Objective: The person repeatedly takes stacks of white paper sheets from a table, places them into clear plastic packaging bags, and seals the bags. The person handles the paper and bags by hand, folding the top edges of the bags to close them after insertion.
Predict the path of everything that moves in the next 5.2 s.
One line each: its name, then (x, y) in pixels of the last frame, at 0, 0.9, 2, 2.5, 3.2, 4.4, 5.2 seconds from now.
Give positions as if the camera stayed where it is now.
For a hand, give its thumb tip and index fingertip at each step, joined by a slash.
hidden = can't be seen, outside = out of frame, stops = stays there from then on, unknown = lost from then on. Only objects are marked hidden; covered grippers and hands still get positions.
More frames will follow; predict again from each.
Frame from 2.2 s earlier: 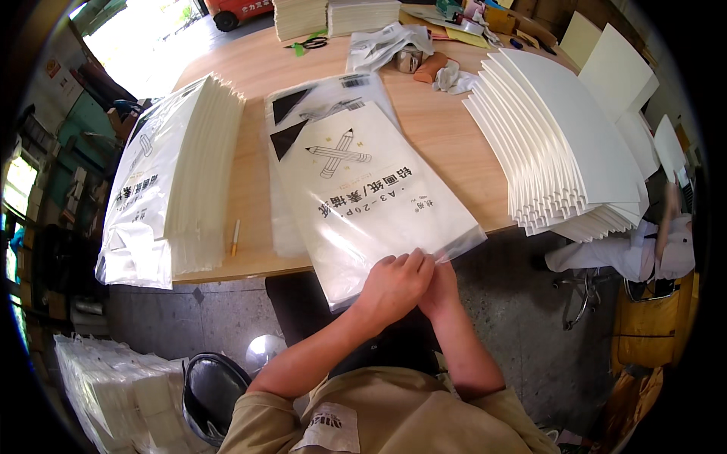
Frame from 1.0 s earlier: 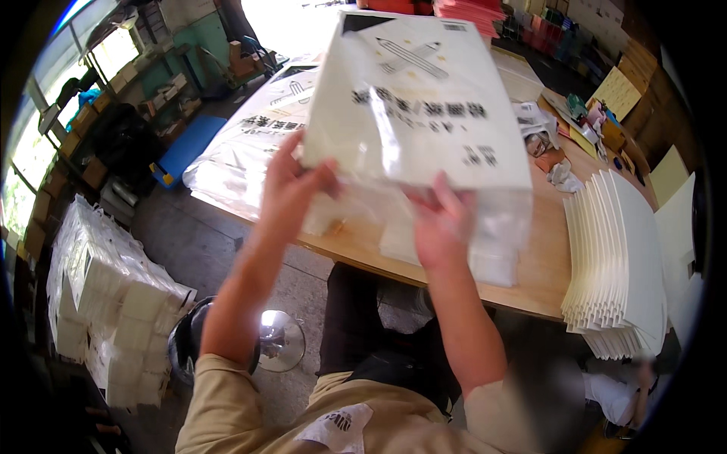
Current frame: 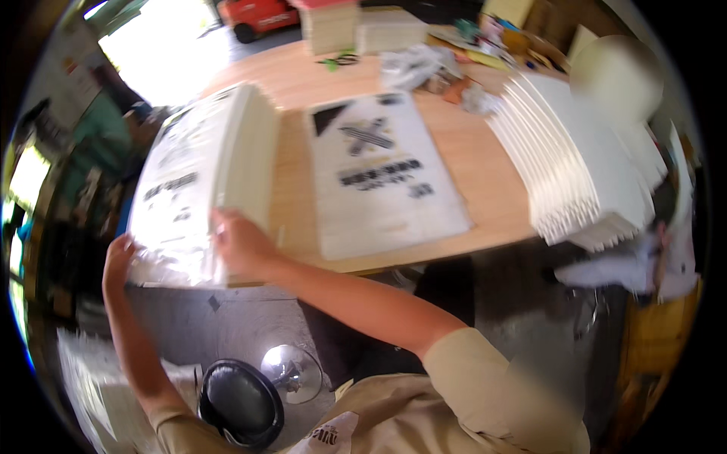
empty clear printed plastic bag: (381, 173) (381, 173) (381, 173) (379, 178) (381, 181) (398, 193) (416, 196)
left hand: (131, 245)/(131, 238) (100, 246)/(89, 239) (398, 234)/(394, 226) (390, 229)/(377, 228) (366, 192)/(354, 198) (451, 237)/(464, 230) (471, 303)/(488, 280)
right hand: (214, 237)/(213, 214) (593, 232)/(598, 220) (423, 258)/(431, 226) (427, 252)/(432, 235) (412, 227)/(411, 234) (401, 165)/(393, 158) (385, 121)/(394, 104)

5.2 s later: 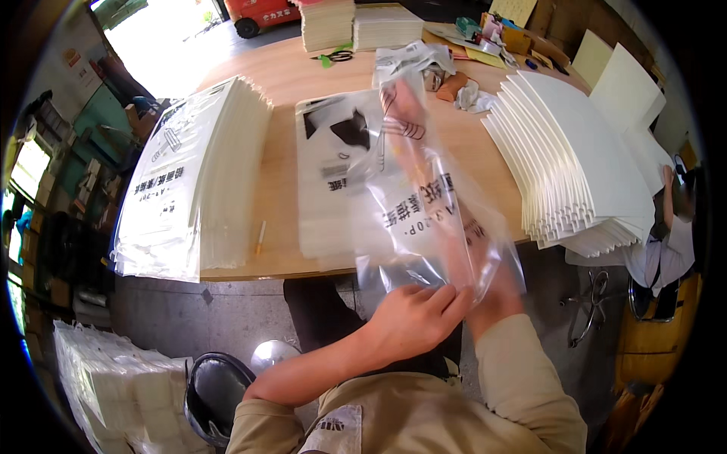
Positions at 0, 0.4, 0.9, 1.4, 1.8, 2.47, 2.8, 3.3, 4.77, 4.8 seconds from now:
empty clear printed plastic bag: (418, 193) (423, 181) (418, 163) (414, 185) (423, 168) (393, 142) (394, 156) (419, 155) stops
bundle of white paper sheets: (596, 148) (596, 148) (596, 148) (596, 148) (596, 148) (596, 148) (596, 148) (596, 148) (614, 165) (615, 166)
left hand: (456, 312)/(477, 290) (452, 302)/(469, 281) (437, 276)/(448, 259) (434, 290)/(437, 280) (426, 276)/(442, 255) (404, 215)/(409, 203) (401, 220)/(401, 205) (479, 274)/(488, 247) (483, 296)/(487, 280) (483, 296)/(487, 280)
right hand: (394, 114)/(405, 97) (391, 105)/(401, 87) (389, 90)/(397, 73) (388, 96)/(394, 79) (390, 92)/(395, 75) (413, 177)/(413, 163) (429, 284)/(417, 263) (667, 242)/(661, 241) (660, 202)/(659, 198) (661, 202)/(661, 197)

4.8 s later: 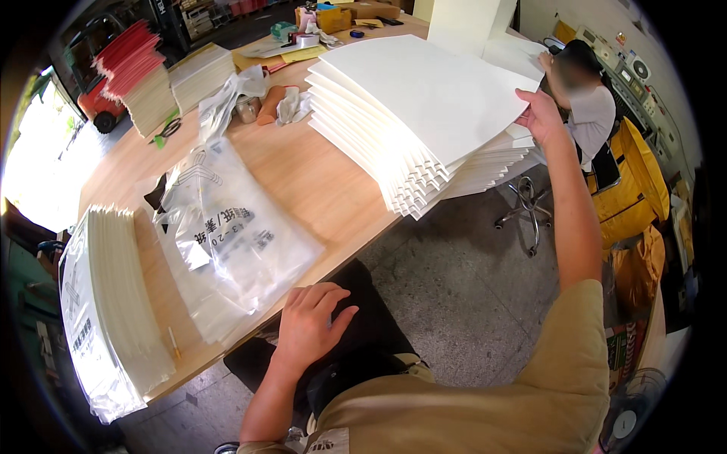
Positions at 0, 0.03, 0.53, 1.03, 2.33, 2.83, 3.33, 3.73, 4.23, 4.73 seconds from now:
bundle of white paper sheets: (432, 93) (433, 93) (389, 73) (253, 224) (219, 278) (202, 279) (195, 254) (200, 216) (221, 177) (226, 187)
left hand: (353, 309)/(345, 295) (352, 310)/(345, 296) (279, 257)/(279, 226) (202, 280)/(202, 269) (200, 299)/(203, 287) (169, 294)/(171, 280) (154, 259)/(158, 248) (144, 213)/(148, 205) (156, 174)/(161, 175) (168, 180)/(172, 181)
right hand: (515, 89)/(513, 85) (517, 88)/(515, 83) (526, 77)/(520, 64) (406, 255)/(404, 222) (323, 360)/(299, 358) (297, 355)/(267, 352) (267, 295)/(239, 286) (276, 279)/(242, 255) (300, 230)/(265, 215) (291, 253)/(273, 215)

